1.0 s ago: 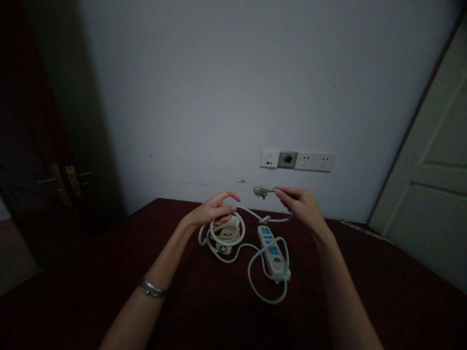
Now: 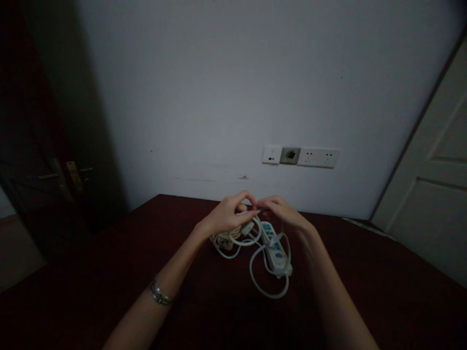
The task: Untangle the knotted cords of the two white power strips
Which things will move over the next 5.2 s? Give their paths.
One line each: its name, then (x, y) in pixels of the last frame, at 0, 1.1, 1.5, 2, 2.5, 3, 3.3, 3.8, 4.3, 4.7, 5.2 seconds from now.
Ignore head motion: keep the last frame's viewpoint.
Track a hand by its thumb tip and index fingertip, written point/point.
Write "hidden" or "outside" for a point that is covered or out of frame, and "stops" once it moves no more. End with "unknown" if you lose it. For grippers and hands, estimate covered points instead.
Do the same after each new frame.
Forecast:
left hand: (257, 214)/(255, 210) (243, 191)/(239, 193) (249, 196)/(245, 199) (262, 205)/(272, 214) (272, 225)/(277, 221) (259, 199)/(265, 212) (257, 199)/(269, 210) (262, 206)/(269, 210) (250, 200)/(260, 198) (259, 221)/(267, 219) (279, 261)/(280, 276)
right hand: (256, 205)/(257, 215) (247, 202)/(241, 198) (253, 195)/(252, 189) (279, 178)/(278, 174) (285, 177)/(287, 177) (265, 186)/(267, 186) (253, 195)/(261, 186) (261, 193)/(264, 184) (273, 185)/(272, 181) (277, 188)/(279, 189) (322, 201)/(327, 199)

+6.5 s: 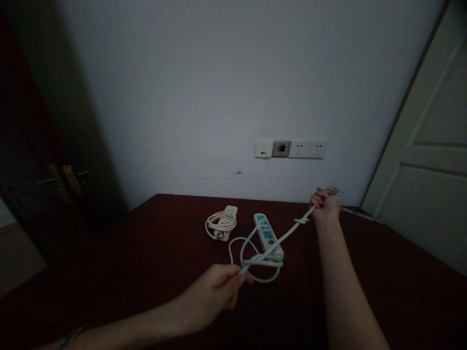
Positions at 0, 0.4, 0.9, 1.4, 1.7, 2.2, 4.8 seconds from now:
white power strip with blue sockets and knotted cord: (268, 236) (268, 236) (268, 237) (266, 238) (265, 239) (264, 241) (263, 247)
left hand: (248, 273)/(252, 288) (245, 304)/(237, 328) outside outside (184, 336)/(187, 326) (174, 327)/(203, 299) (209, 267)/(234, 262)
right hand: (317, 191)/(320, 190) (315, 198)/(322, 200) (321, 204)/(320, 204) (328, 196)/(328, 198) (353, 197)/(366, 191) (372, 171)/(374, 158) unknown

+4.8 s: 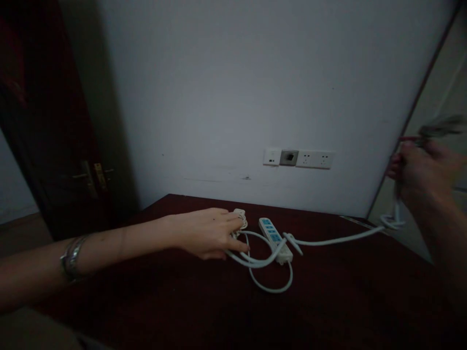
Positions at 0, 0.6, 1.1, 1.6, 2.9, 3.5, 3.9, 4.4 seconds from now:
left hand: (229, 254)/(250, 252) (248, 189)/(258, 193) (255, 193)/(257, 190) (247, 179)/(249, 170) (261, 203)/(263, 204) (258, 201)/(260, 213) (266, 215)/(261, 225) (270, 223)/(263, 232)

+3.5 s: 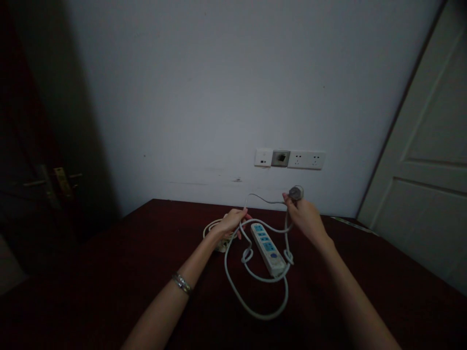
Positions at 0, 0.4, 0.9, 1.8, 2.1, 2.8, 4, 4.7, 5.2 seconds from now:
white power strip with blue sockets and knotted cord: (268, 248) (269, 249) (270, 249) (270, 251) (270, 252) (270, 255) (273, 268) (269, 269) (268, 268)
left hand: (250, 208)/(252, 221) (259, 224)/(253, 235) (263, 234)/(255, 243) (267, 234)/(252, 243) (268, 238)/(258, 245) (263, 228)/(258, 223) (252, 202)/(264, 195) (212, 242)/(222, 241) (224, 217)/(228, 223)
right hand: (284, 195)/(286, 208) (279, 202)/(286, 213) (275, 196)/(277, 205) (305, 176)/(303, 181) (338, 131)/(333, 138) (357, 86)/(358, 90) (385, 22)/(386, 31) outside outside

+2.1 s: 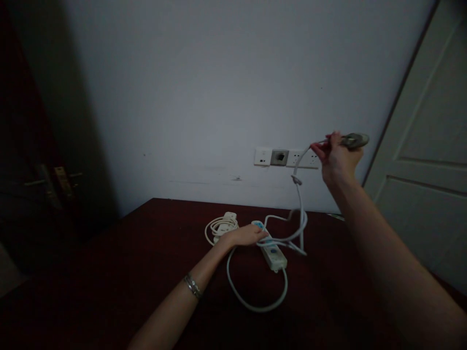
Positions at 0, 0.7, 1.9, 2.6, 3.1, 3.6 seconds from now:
white power strip with blue sockets and knotted cord: (271, 247) (271, 249) (274, 260) (270, 262) stops
left hand: (268, 234)/(259, 241) (264, 224)/(258, 220) (253, 199)/(264, 192) (214, 238)/(224, 237) (226, 214)/(229, 220) (231, 239)/(240, 261)
right hand: (335, 130)/(330, 138) (352, 89)/(353, 92) (377, 32)/(377, 40) outside outside outside

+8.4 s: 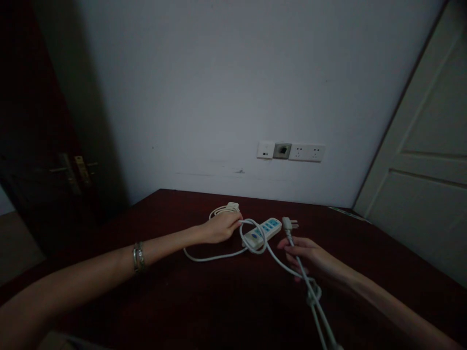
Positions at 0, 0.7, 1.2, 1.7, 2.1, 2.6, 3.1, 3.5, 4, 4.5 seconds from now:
left hand: (243, 224)/(242, 227) (235, 238)/(230, 240) (243, 249)/(231, 264) (242, 242)/(234, 257) (206, 240)/(206, 243) (204, 228)/(203, 230) (231, 234)/(235, 235) (246, 221)/(251, 222) (254, 229)/(264, 233) (254, 196)/(250, 206)
right hand: (281, 248)/(278, 248) (292, 239)/(305, 250) (300, 227)/(306, 237) (303, 210)/(308, 221) (306, 185)/(306, 195) (315, 194)/(320, 205) (292, 216)/(304, 230) (286, 235)/(308, 247) (270, 158)/(270, 162) (281, 189)/(283, 191)

